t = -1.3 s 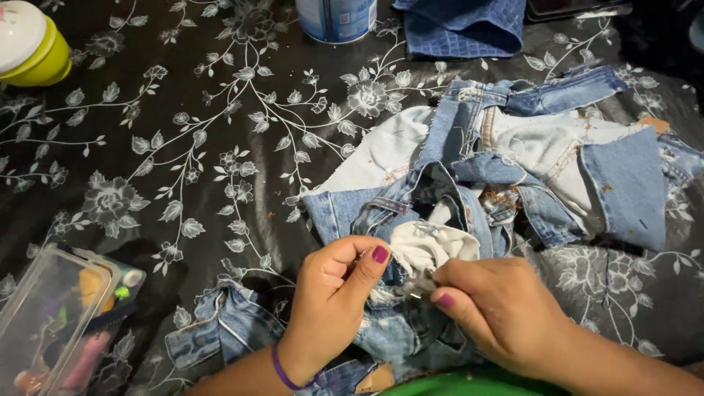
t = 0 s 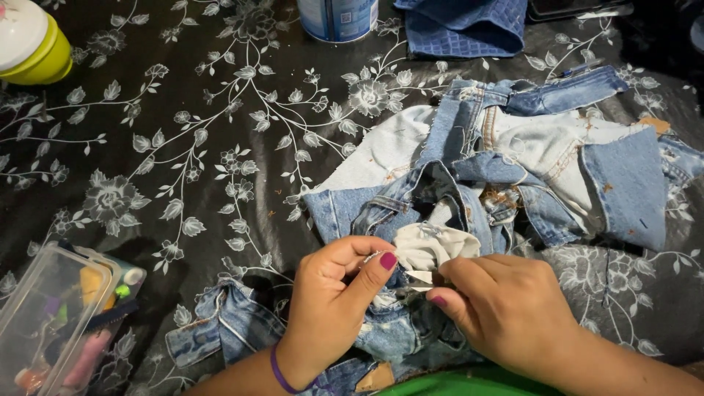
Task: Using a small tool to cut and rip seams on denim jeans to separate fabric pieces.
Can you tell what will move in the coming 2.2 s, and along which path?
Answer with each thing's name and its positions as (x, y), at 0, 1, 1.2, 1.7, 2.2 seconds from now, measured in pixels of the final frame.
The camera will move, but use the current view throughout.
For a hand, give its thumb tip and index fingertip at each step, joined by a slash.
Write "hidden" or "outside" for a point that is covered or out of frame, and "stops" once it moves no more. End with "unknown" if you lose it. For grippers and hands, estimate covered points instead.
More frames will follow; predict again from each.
small yellow-handled cutting tool: (431, 287) (445, 298) (444, 294) (453, 285) (467, 274)
left hand: (391, 256)/(396, 257) (391, 262)/(396, 226) stops
right hand: (434, 294)/(449, 284) (414, 293)/(417, 279) (430, 294)/(422, 275) (412, 289)/(417, 281) (440, 268)/(436, 271)

